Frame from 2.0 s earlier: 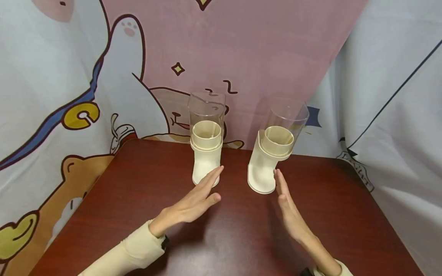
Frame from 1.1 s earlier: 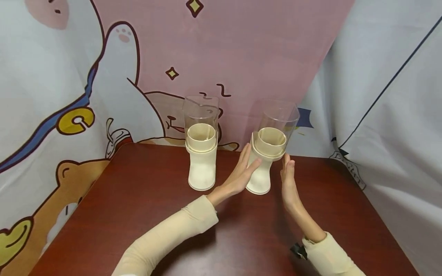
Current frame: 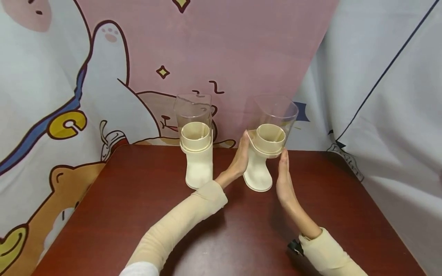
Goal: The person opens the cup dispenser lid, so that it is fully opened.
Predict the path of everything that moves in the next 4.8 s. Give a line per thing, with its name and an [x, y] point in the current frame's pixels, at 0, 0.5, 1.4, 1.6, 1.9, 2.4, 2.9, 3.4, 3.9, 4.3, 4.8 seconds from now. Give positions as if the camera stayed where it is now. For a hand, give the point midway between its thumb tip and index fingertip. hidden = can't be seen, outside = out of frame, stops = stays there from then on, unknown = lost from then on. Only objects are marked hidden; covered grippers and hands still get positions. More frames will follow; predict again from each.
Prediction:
cream cup dispenser stand: [262, 156] [265, 157] [262, 159] [262, 159] [261, 164] [251, 183] [243, 197] stops
clear plastic dispenser lid: [274, 125] [276, 127] [278, 128] [276, 128] [278, 132] [264, 150] [255, 164] [254, 165] [255, 165] [256, 165] [257, 163]
left hand: [251, 132] [250, 139] [255, 135] [263, 137] [265, 147] [255, 165] [242, 180] [240, 186] stops
right hand: [291, 152] [300, 150] [292, 143] [282, 140] [279, 148] [267, 169] [259, 185] [266, 169] [263, 165] [265, 168] [268, 163]

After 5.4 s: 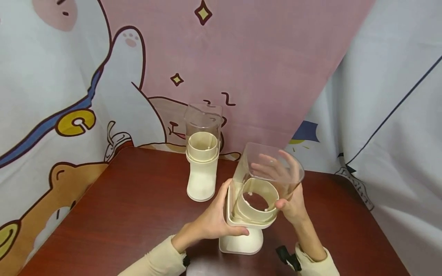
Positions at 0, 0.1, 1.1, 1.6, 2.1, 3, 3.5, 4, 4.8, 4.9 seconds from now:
clear plastic dispenser lid: [268, 178] [270, 178] [304, 173] [331, 175] [327, 177] [327, 178] [334, 179] stops
right hand: [285, 174] [285, 174] [331, 172] [355, 167] [345, 173] [349, 175] [299, 171] [278, 193] [277, 179] [272, 179]

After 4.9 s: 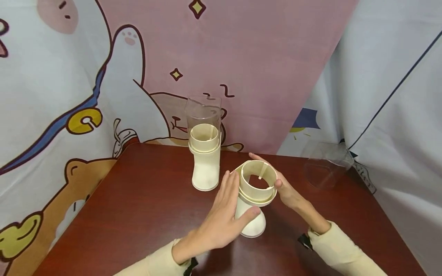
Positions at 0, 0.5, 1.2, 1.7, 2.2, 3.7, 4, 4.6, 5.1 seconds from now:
cream cup dispenser stand: [253, 198] [251, 194] [260, 184] [281, 163] [287, 157] stops
left hand: [251, 188] [253, 173] [267, 166] [288, 152] [293, 144] [240, 167] [220, 176] [181, 161] unknown
right hand: [270, 167] [269, 168] [279, 160] [300, 143] [307, 137] [310, 168] [300, 174] [271, 156] [248, 138]

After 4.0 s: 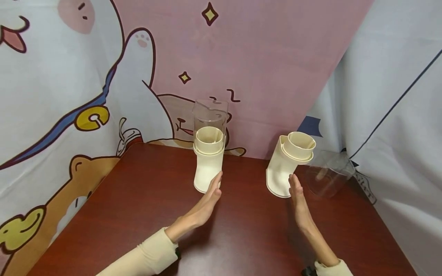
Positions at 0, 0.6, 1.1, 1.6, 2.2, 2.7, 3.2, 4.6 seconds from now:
cream cup dispenser stand: [209, 159] [209, 159] [209, 159] [209, 159] [211, 160] [211, 159] [211, 159] [216, 181]
clear plastic dispenser lid: [210, 125] [210, 125] [210, 125] [211, 125] [212, 125] [212, 125] [213, 126] [223, 146]
left hand: [225, 178] [187, 162] unknown
right hand: [302, 179] [274, 161] [253, 142] [235, 138] [233, 136] [230, 146] [228, 138] [224, 164]

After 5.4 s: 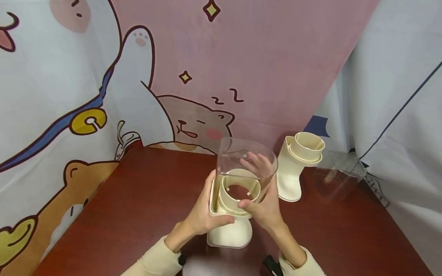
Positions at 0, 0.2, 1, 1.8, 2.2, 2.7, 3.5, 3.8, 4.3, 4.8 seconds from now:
clear plastic dispenser lid: [245, 172] [247, 171] [246, 168] [252, 167] [253, 167] [257, 166] [249, 164] [254, 144] [250, 137] [246, 154]
right hand: [254, 177] [255, 176] [256, 176] [259, 174] [260, 174] [264, 169] [256, 158] [271, 125] [262, 127] [255, 152]

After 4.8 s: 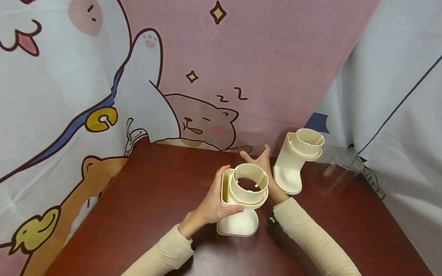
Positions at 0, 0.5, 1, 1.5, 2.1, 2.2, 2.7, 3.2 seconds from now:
cream cup dispenser stand: [242, 200] [243, 199] [244, 199] [244, 198] [234, 200] [234, 200] [219, 196] hidden
left hand: [243, 186] [243, 186] [241, 183] [233, 184] [221, 167] [224, 173] unknown
right hand: [258, 148] [254, 154] [270, 150] [264, 171] [257, 167] [254, 167] [233, 169] unknown

